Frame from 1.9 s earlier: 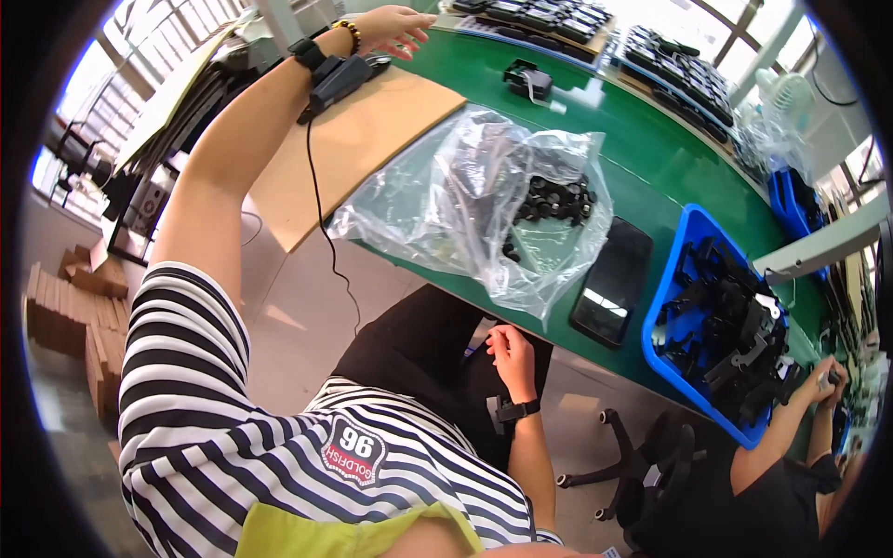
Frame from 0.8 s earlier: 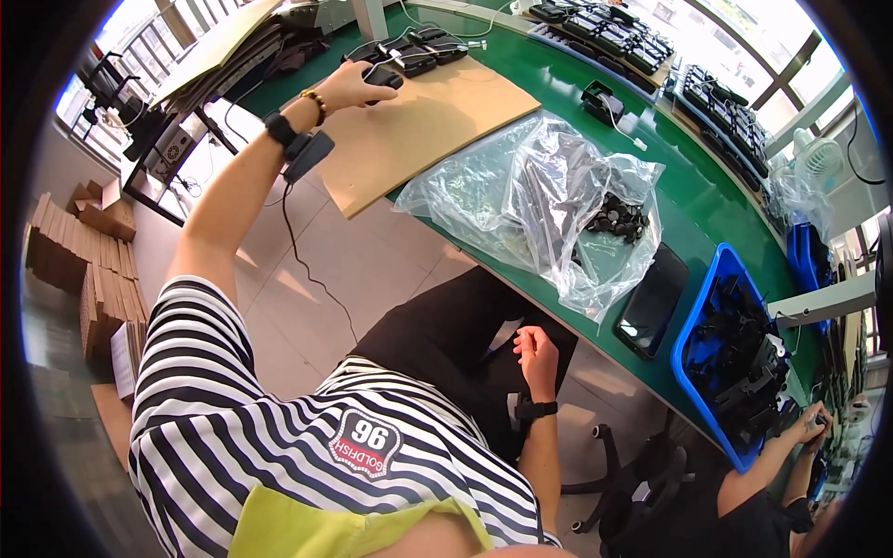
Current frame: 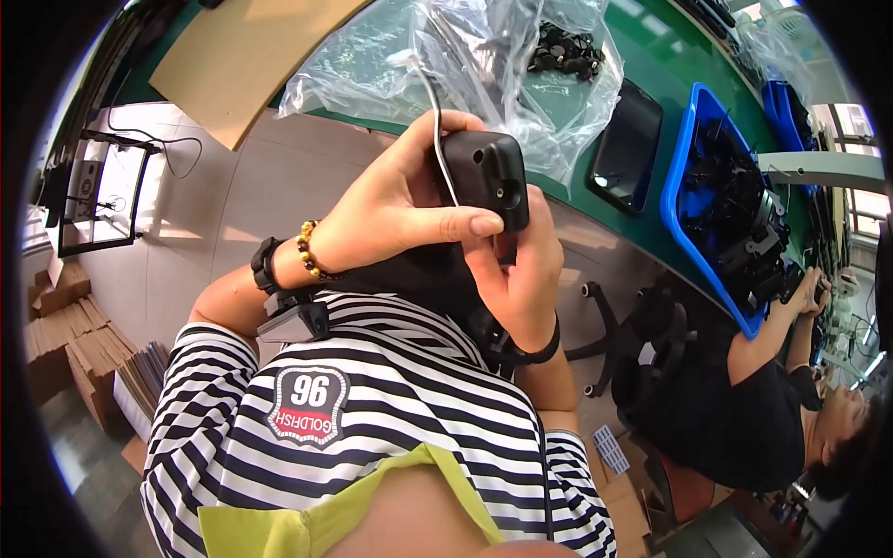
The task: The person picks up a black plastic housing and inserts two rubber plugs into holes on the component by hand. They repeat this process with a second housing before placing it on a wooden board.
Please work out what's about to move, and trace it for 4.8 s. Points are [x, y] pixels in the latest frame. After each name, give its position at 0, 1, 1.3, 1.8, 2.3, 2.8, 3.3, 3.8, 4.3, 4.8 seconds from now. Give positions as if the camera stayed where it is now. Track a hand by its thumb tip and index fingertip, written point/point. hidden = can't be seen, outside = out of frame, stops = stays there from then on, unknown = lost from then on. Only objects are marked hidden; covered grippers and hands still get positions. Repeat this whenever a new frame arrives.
black plastic housing with white cable: [483, 179] [437, 261] [432, 258] [437, 297] [435, 265] [437, 257] [439, 245] [430, 233] [432, 242] [424, 238]
black metal mounting bracket: hidden hidden [743, 192] [479, 319] [495, 272] [508, 247] [455, 269] [442, 275] [446, 277] [438, 276]
left hand: [491, 222]/[492, 131] [443, 267]/[447, 256] [439, 260]/[444, 250] [421, 300]/[460, 290] [414, 262]/[457, 258] [425, 252]/[460, 243] [445, 259]/[446, 243] [446, 252]/[450, 230] [444, 261]/[449, 242] [438, 259]/[444, 241]
right hand: [462, 228]/[498, 177] [710, 177]/[710, 166] [737, 197]/[734, 190] [477, 293]/[474, 282] [488, 273]/[478, 259] [526, 250]/[506, 233] [467, 263]/[470, 257] [442, 273]/[465, 259] [583, 136]/[585, 131] [550, 90]/[554, 73]

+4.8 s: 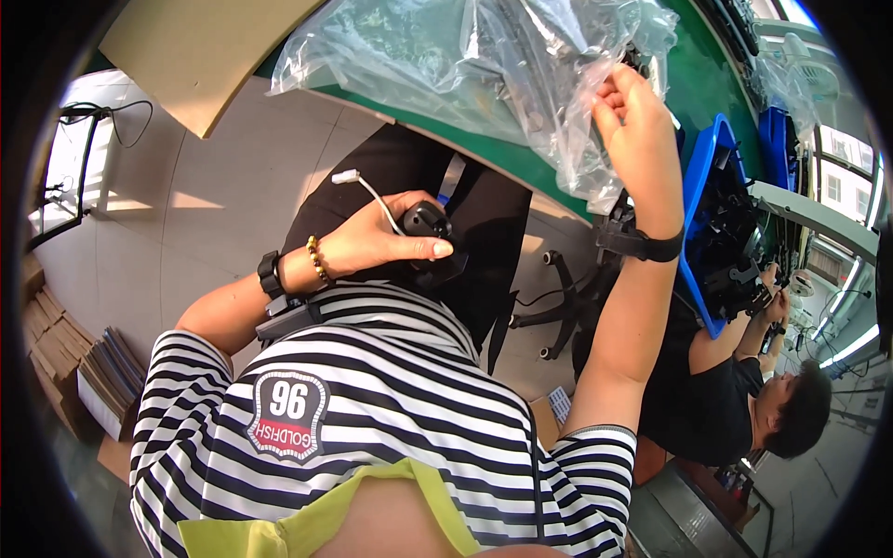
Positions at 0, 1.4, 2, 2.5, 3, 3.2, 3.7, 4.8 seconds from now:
left hand: [445, 254]/[444, 229] [438, 262]/[442, 213] [433, 281]/[439, 237] [431, 274]/[441, 229] [432, 270]/[435, 228] [433, 277]/[439, 233] [433, 261]/[434, 215] [432, 276]/[434, 233]
right hand: [587, 94]/[596, 77] [443, 243]/[456, 231] [433, 260]/[449, 254] [433, 238]/[448, 241] [437, 256]/[450, 247] [438, 254]/[452, 248] [438, 240]/[449, 235] [434, 260]/[451, 242]

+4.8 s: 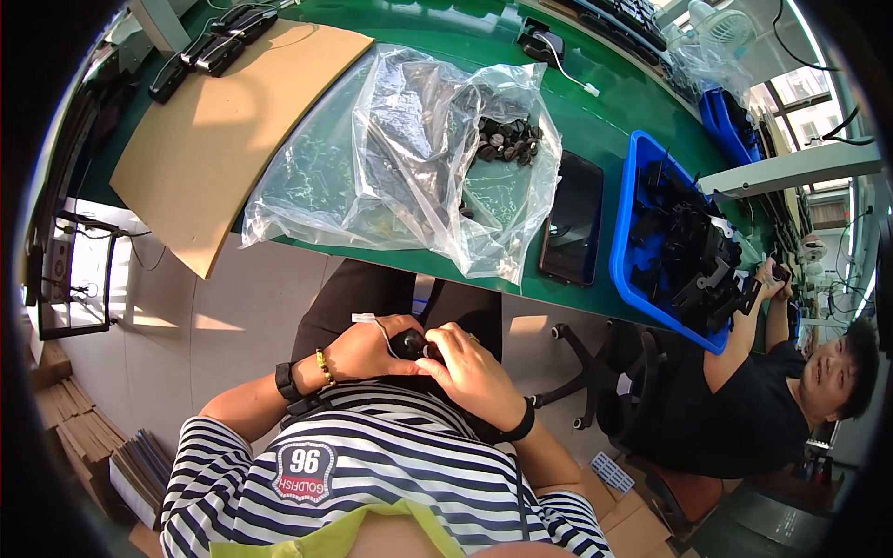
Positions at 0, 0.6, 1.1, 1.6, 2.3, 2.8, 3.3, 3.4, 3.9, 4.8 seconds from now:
black plastic housing with white cable: [409, 345] [407, 344] [401, 344] [393, 334] [388, 336] [390, 335] [391, 336] [392, 337] [400, 336] [400, 338]
left hand: [424, 372]/[420, 337] [422, 376]/[417, 339] [417, 377]/[415, 343] [407, 366]/[404, 332] [405, 365]/[401, 332] [405, 363]/[396, 332] [406, 363]/[398, 332] [408, 363]/[401, 331] [414, 365]/[403, 333] [416, 369]/[408, 334]
right hand: [422, 359]/[432, 342] [423, 360]/[430, 349] [416, 356]/[426, 346] [408, 348]/[420, 335] [399, 346]/[414, 338] [403, 345]/[412, 334] [401, 343]/[411, 332] [404, 343]/[414, 333] stops

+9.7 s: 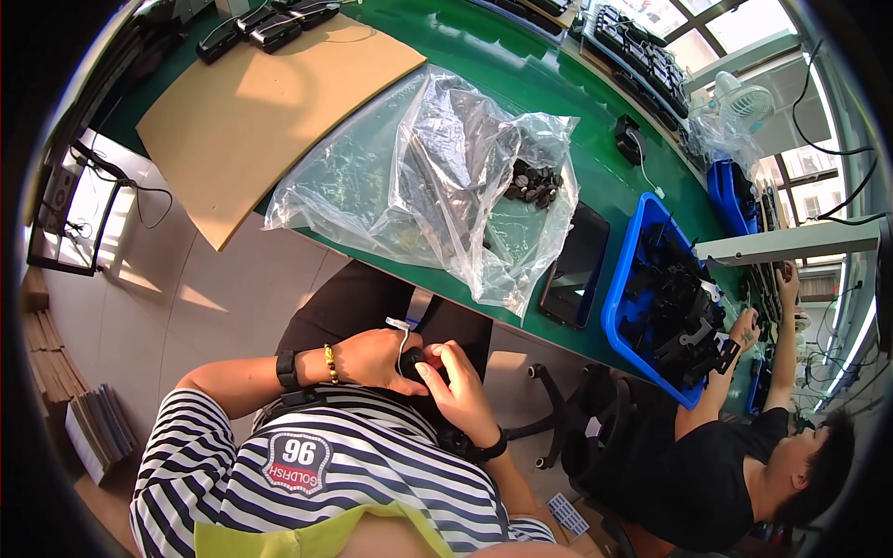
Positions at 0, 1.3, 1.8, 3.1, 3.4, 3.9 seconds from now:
black plastic housing with white cable: [412, 363] [415, 353] [455, 340] [393, 353] [390, 351] [403, 359]
small black knob screw: hidden hidden hidden hidden [532, 201] [443, 361]
left hand: [419, 392]/[412, 359] [416, 385]/[416, 345] [403, 346]/[419, 308] [391, 360]/[407, 351] [387, 358]/[403, 351] [400, 364]/[409, 353]
right hand: [419, 369]/[426, 353] [410, 365]/[419, 348] [450, 368]/[465, 346] [518, 195]/[526, 180] [530, 207]/[540, 197] [439, 368]/[438, 352]

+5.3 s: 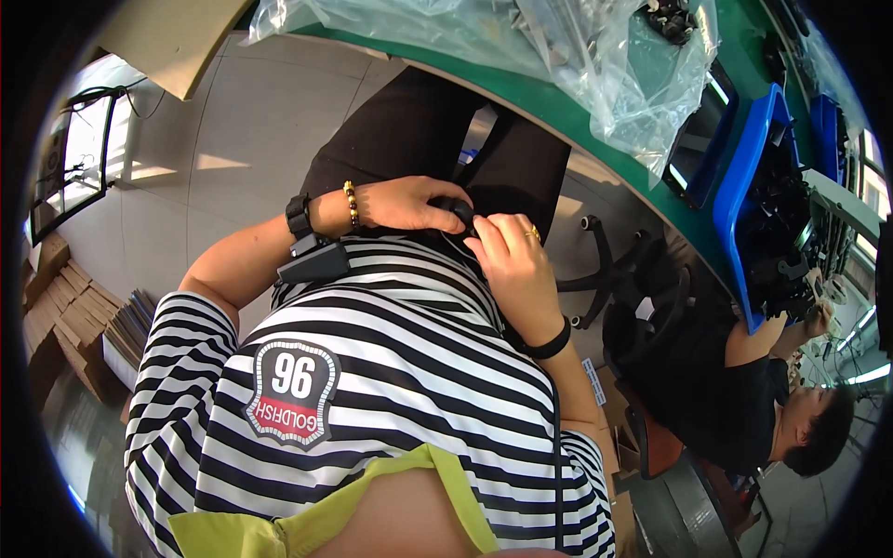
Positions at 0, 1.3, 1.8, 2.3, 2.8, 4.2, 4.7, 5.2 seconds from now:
small black knob screw: [474, 226] hidden hidden hidden hidden hidden hidden [495, 230]
left hand: [461, 230]/[471, 216] [449, 224]/[462, 209] [454, 223]/[461, 204] [463, 222]/[462, 202] [467, 224]/[460, 198] [469, 237]/[466, 214] [475, 234]/[464, 205] [472, 237]/[472, 213]
right hand: [470, 242]/[480, 227] [467, 234]/[483, 229] [470, 235]/[484, 222] [472, 223]/[484, 211] [480, 233]/[492, 222] [473, 232]/[487, 225] [482, 236]/[494, 229] [485, 247]/[489, 227]

